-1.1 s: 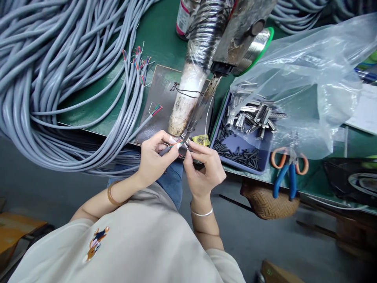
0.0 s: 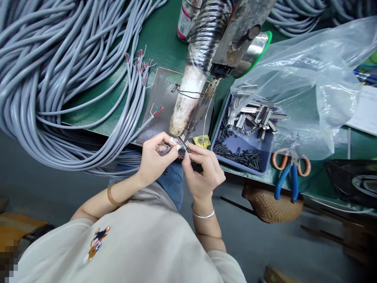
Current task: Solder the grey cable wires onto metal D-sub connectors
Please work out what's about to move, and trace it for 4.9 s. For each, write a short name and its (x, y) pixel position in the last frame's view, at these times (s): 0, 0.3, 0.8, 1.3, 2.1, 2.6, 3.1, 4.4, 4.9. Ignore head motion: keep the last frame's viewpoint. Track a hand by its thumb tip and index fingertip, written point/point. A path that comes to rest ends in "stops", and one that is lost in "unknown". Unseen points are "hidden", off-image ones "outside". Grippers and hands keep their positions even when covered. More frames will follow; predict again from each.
metal D-sub connector: (183, 143) (183, 143) (183, 153) (178, 166) (179, 161) (179, 154) (181, 146) (185, 142) (183, 142)
grey cable with coloured wires: (168, 145) (169, 146) (167, 157) (160, 163) (165, 164) (164, 158) (166, 150) (168, 144) (167, 145)
thin silver solder wire: (204, 127) (205, 128) (209, 137) (217, 170) (215, 158) (205, 147) (207, 135) (207, 128) (205, 128)
left hand: (181, 149)/(175, 148) (181, 149)/(176, 149) (177, 164)/(175, 160) (168, 172)/(160, 166) (183, 173)/(172, 167) (179, 163)/(168, 160) (178, 155)/(171, 153) (186, 147)/(173, 148) (185, 148)/(172, 149)
right hand: (185, 153)/(186, 157) (185, 153)/(186, 158) (199, 158)/(201, 160) (181, 212)/(176, 201) (180, 171)/(178, 169) (200, 170)/(204, 168) (185, 159)/(185, 163) (187, 151)/(187, 155) (185, 152)/(186, 157)

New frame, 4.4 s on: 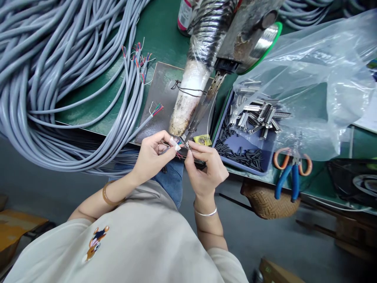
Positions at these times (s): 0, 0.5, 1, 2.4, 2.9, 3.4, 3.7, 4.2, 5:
metal D-sub connector: (185, 142) (183, 143) (182, 144) (185, 142) (185, 141) (184, 142) (185, 147) (184, 157) (183, 154)
grey cable with coloured wires: (168, 145) (167, 146) (166, 150) (166, 152) (166, 151) (167, 152) (167, 157) (167, 168) (164, 162)
thin silver solder wire: (209, 127) (207, 128) (209, 127) (209, 125) (207, 126) (205, 127) (205, 136) (214, 150) (204, 142)
left hand: (186, 149)/(173, 149) (185, 149)/(172, 149) (181, 151)/(175, 153) (177, 148)/(175, 151) (177, 148)/(175, 152) (177, 149)/(176, 152) (179, 157)/(177, 159) (175, 167)/(176, 171) (180, 161)/(174, 162)
right hand: (187, 151)/(188, 156) (185, 153)/(186, 158) (185, 153)/(185, 158) (184, 149)/(186, 155) (184, 149)/(185, 151) (184, 151)/(186, 156) (195, 156)/(195, 157) (185, 169)/(182, 165) (201, 168)/(201, 167)

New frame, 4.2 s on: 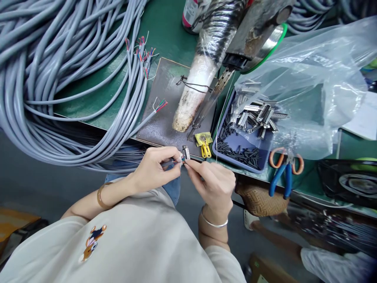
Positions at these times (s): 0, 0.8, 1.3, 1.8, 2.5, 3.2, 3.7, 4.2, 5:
metal D-sub connector: (186, 153) (186, 150) (191, 160) (188, 162) (184, 157) (183, 154) (186, 158) (199, 162) (183, 147)
grey cable with coloured wires: (169, 164) (166, 157) (170, 167) (166, 165) (167, 164) (166, 158) (170, 158) (177, 160) (167, 150)
thin silver solder wire: (217, 146) (207, 139) (207, 138) (201, 137) (213, 150) (210, 144) (212, 138) (213, 140) (214, 142)
left hand: (177, 163)/(179, 167) (182, 157)/(177, 157) (181, 173)/(183, 164) (181, 169)/(176, 168) (178, 167)/(177, 164) (177, 164)/(175, 158) (188, 169)/(175, 164) (196, 172)/(180, 166) (184, 155)/(171, 154)
right hand: (187, 165)/(184, 161) (202, 165)/(203, 163) (191, 161)/(193, 164) (189, 159)/(191, 164) (183, 164)/(182, 167) (203, 167)/(206, 166) (202, 171)/(204, 170) unknown

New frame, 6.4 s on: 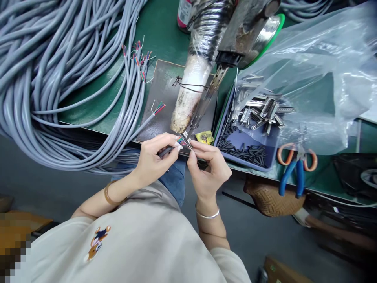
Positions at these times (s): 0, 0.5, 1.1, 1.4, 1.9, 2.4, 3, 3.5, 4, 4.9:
metal D-sub connector: (186, 141) (188, 138) (188, 144) (197, 156) (195, 166) (193, 165) (193, 162) (197, 161) (195, 164) (193, 176)
grey cable with coloured wires: (168, 149) (169, 147) (169, 154) (174, 162) (171, 169) (168, 170) (170, 168) (172, 167) (177, 172) (175, 176)
thin silver solder wire: (215, 126) (214, 124) (215, 126) (219, 137) (219, 141) (218, 142) (220, 142) (220, 162) (219, 162) (204, 152)
left hand: (179, 148)/(179, 151) (179, 144)/(177, 150) (181, 154)/(180, 157) (185, 166)/(183, 153) (177, 178)/(174, 172) (178, 177)/(170, 173) (177, 172)/(171, 170) (175, 171)/(174, 172) (174, 173)/(178, 173) (181, 182)/(182, 177)
right hand: (190, 152)/(191, 156) (189, 148)/(189, 149) (192, 152)/(193, 154) (197, 160)/(199, 162) (197, 165)/(200, 170) (194, 165)/(197, 169) (200, 165)/(201, 171) (200, 186)/(198, 181) (194, 185)/(192, 181) unknown

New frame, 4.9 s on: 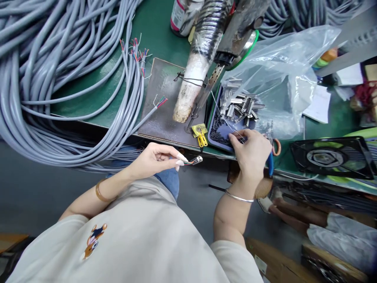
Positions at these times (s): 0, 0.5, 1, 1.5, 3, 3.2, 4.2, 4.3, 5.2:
metal D-sub connector: (197, 160) (192, 149) (190, 152) hidden (180, 141) (181, 137) (190, 128) stops
grey cable with coloured wires: (180, 162) (173, 151) (172, 154) (171, 155) (170, 144) (170, 142) (172, 135) stops
thin silver solder wire: (204, 139) (197, 136) (194, 135) (195, 136) (204, 140) (195, 133) (194, 134) (194, 133) hidden
small black heat-shrink sleeve: hidden (191, 151) (187, 154) hidden (180, 144) (181, 142) (186, 128) stops
left hand: (188, 165)/(186, 163) (186, 154)/(181, 153) (184, 156)/(182, 156) (184, 157)/(182, 151) (186, 148)/(175, 147) (185, 144)/(175, 145) (186, 132)/(179, 135) (187, 132)/(179, 135) (191, 131)/(180, 134)

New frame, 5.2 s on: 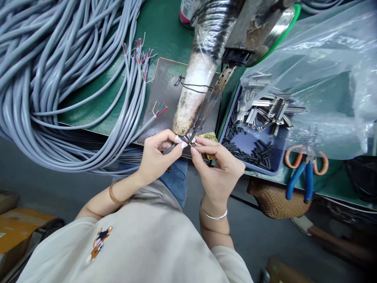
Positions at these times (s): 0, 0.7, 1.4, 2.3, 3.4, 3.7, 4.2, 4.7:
metal D-sub connector: (190, 141) (190, 142) (190, 143) (189, 160) hidden hidden hidden hidden
grey cable with coloured wires: (169, 149) (170, 150) (169, 151) (169, 161) (136, 176) hidden hidden hidden
grey cable with coloured wires: (152, 119) (152, 119) (152, 119) (152, 119) (154, 131) (163, 205) (169, 162) (170, 159)
thin silver solder wire: hidden hidden hidden hidden (253, 194) (227, 169) (217, 144) (216, 141)
small black heat-shrink sleeve: (186, 141) (187, 143) (186, 144) (185, 160) hidden hidden hidden hidden
left hand: (191, 145)/(180, 147) (188, 148)/(181, 149) (187, 149)/(180, 150) (189, 159)/(179, 161) (158, 134)/(158, 134) (168, 205)/(164, 203) (182, 172)/(171, 163) (181, 169)/(174, 161)
right hand: (192, 149)/(192, 151) (191, 150)/(193, 154) (191, 153)/(193, 158) (191, 162)/(193, 166) (263, 257)/(242, 221) (225, 196)/(214, 188) (188, 163)/(185, 162) (185, 160)/(182, 161)

